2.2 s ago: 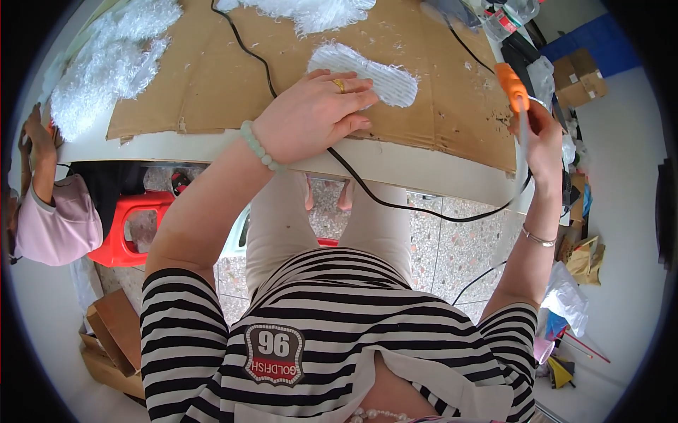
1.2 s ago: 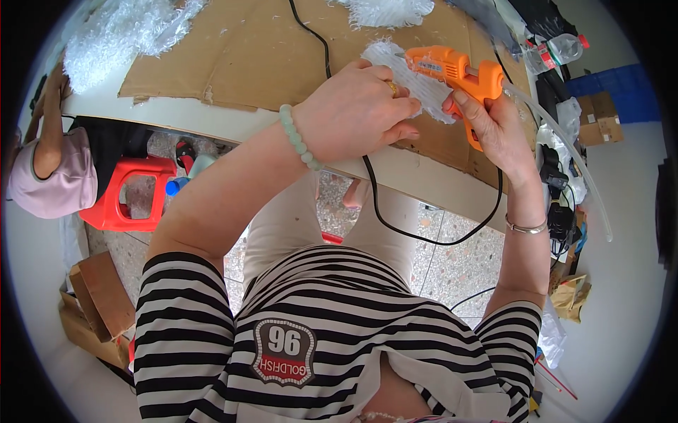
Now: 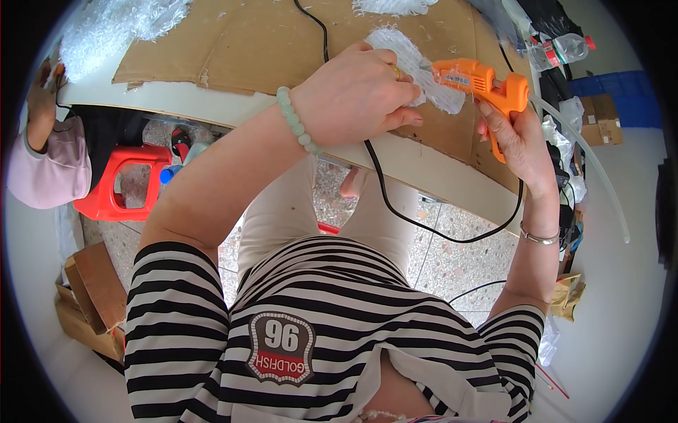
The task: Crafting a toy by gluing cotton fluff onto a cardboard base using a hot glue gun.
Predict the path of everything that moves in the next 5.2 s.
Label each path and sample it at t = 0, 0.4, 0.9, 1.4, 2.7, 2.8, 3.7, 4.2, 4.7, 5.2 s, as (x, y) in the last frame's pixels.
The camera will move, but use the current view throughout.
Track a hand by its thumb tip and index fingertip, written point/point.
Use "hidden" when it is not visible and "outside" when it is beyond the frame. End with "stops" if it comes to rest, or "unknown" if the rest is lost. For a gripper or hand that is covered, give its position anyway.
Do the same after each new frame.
orange hot glue gun: (490, 89) (511, 101) (523, 116) (507, 107) (464, 60) (463, 58) (515, 99) (520, 108) (549, 121) (502, 95)
left hand: (405, 119)/(406, 98) (412, 118)/(396, 100) (410, 118)/(398, 100) (404, 116)/(391, 97) (412, 118)/(396, 99) (412, 118)/(396, 99) (411, 116)/(398, 97) (410, 114)/(400, 97) (409, 112)/(402, 94) (407, 102)/(404, 89)
right hand: (483, 105)/(481, 102) (507, 121)/(501, 114) (520, 132)/(509, 125) (502, 123)/(498, 115) (460, 76)/(470, 86) (459, 74)/(469, 85) (508, 117)/(506, 105) (512, 125)/(512, 118) (545, 138)/(528, 129) (513, 97)/(486, 81)

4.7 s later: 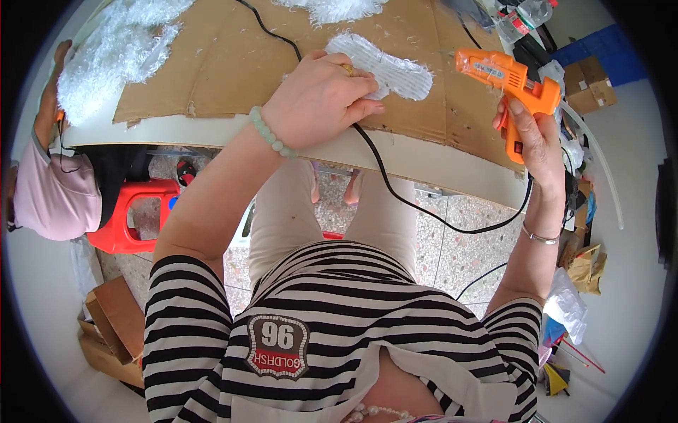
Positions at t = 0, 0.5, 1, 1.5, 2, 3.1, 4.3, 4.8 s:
orange hot glue gun: (516, 85) (464, 72) (459, 76) (457, 77) (454, 74) (466, 80) (475, 89) (433, 72)
white ribbed fluffy fabric piece: (380, 69) (377, 67) (364, 74) (364, 74) (364, 74) (364, 74) (364, 74) (368, 71)
left hand: (375, 107)/(367, 93) (371, 98)/(367, 87) (358, 26)/(360, 23) (352, 39)/(357, 39) (352, 46)/(365, 44) (381, 56)/(378, 53) (363, 39)/(377, 39) (307, 39)/(312, 31)
right hand: (513, 101)/(499, 99) (476, 70)/(445, 61) (463, 75)/(435, 68) (464, 73)/(434, 68) (457, 72)/(430, 67) (469, 78)/(445, 70) (477, 88)/(456, 77) (439, 77)/(413, 85)

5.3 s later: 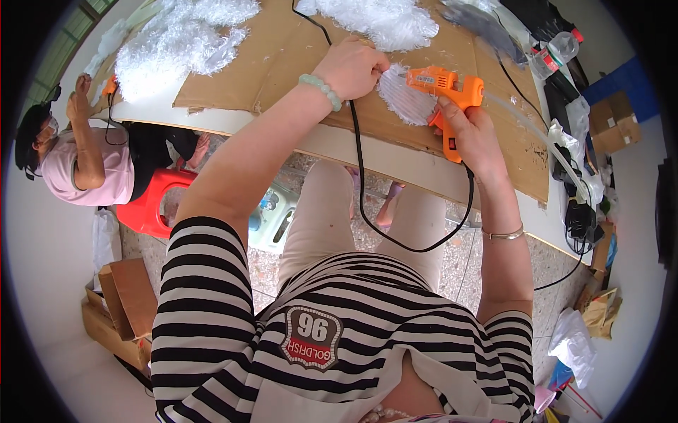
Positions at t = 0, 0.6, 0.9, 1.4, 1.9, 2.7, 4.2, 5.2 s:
orange hot glue gun: (449, 89) (444, 93) (444, 94) (446, 90) (445, 93) (451, 97) (454, 103) (500, 113)
left hand: (372, 67)/(380, 66) (377, 70)/(385, 69) (376, 71)/(383, 70) (375, 72)/(382, 68) (378, 72)/(382, 68) (384, 72)/(385, 68) (385, 75)/(391, 71) (384, 84)/(390, 81)
right hand: (439, 101)/(437, 113) (436, 101)/(437, 119) (438, 106)/(438, 124) (439, 102)/(443, 121) (438, 104)/(441, 124) (444, 107)/(442, 123) (447, 115)/(446, 133) (505, 115)/(482, 108)

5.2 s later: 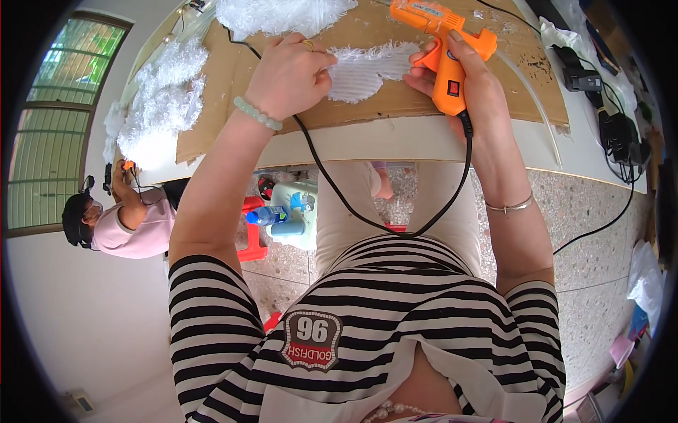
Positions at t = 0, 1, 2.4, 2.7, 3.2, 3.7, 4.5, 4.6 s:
orange hot glue gun: (449, 37) (394, 28) (390, 63) (398, 68) (408, 72) (417, 75) (405, 65) (405, 65)
white ribbed fluffy fabric piece: (370, 70) (361, 71) (349, 72) stops
left hand: (322, 69)/(331, 63) (325, 91)/(317, 84) (326, 78)/(321, 74) (332, 75)/(326, 72) (333, 72)/(329, 70) (340, 74)/(335, 73) (336, 67)/(335, 64) (332, 69)/(333, 67)
right hand: (454, 37)/(427, 42) (396, 29)/(372, 39) (382, 81)/(414, 103) (394, 88)/(412, 100) (403, 92)/(413, 84) (415, 94)/(438, 116) (402, 84)/(428, 104) (400, 84)/(427, 103)

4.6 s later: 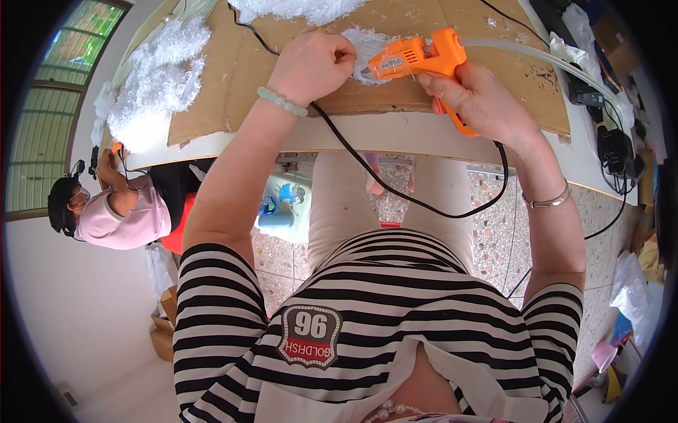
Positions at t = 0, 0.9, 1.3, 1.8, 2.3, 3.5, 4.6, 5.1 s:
orange hot glue gun: (425, 60) (431, 67) (457, 72) (470, 66) (473, 60) (460, 71) (461, 24) (459, 22)
left hand: (345, 57)/(345, 56) (359, 80)/(349, 60) (362, 73)/(349, 60) (364, 68)/(349, 63) (363, 48)/(348, 56) (376, 77)/(349, 63) (317, 25)/(306, 26) (377, 76)/(380, 60)
right hand: (420, 79)/(442, 100) (430, 88)/(446, 101) (452, 91)/(469, 110) (464, 88)/(468, 95) (466, 82)/(472, 95) (458, 97)/(462, 103) (461, 23)/(441, 32) (458, 21)/(440, 34)

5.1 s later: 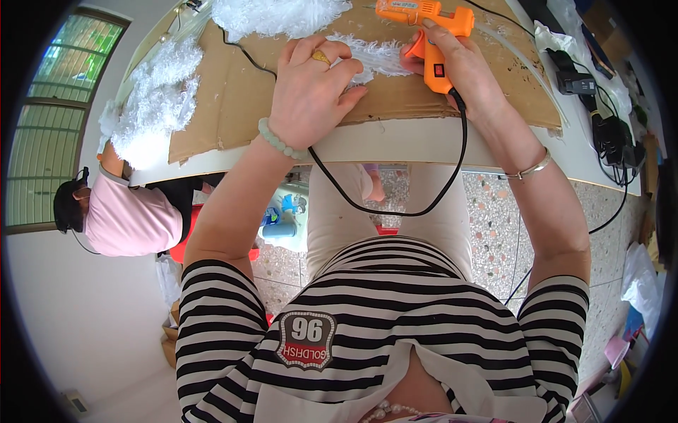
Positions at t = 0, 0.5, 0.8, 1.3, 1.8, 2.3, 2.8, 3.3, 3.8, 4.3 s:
orange hot glue gun: (432, 23) (430, 23) (431, 24) (431, 24) (432, 25) (430, 26) (429, 24) (431, 24) (441, 23) (512, 49)
white ribbed fluffy fabric piece: (373, 59) (373, 59) (376, 49) (370, 48) (370, 48) (370, 48) (370, 48) (370, 48) (370, 48) (387, 54)
left hand: (356, 87)/(356, 71) (347, 71)/(343, 68) (346, 54)/(342, 43) (361, 85)/(360, 71) (317, 57)/(314, 48) (325, 49)/(326, 45) (315, 33)/(327, 23) (331, 31)/(348, 17) (326, 27)/(341, 11) (374, 60)/(384, 42)
right hand: (430, 22)/(415, 38) (425, 25)/(411, 40) (423, 25)/(410, 40) (422, 24)/(409, 39) (424, 27)/(411, 39) (423, 27)/(412, 40) (422, 27)/(411, 39) (428, 27)/(413, 38) (441, 21)/(421, 31) (506, 54)/(491, 62)

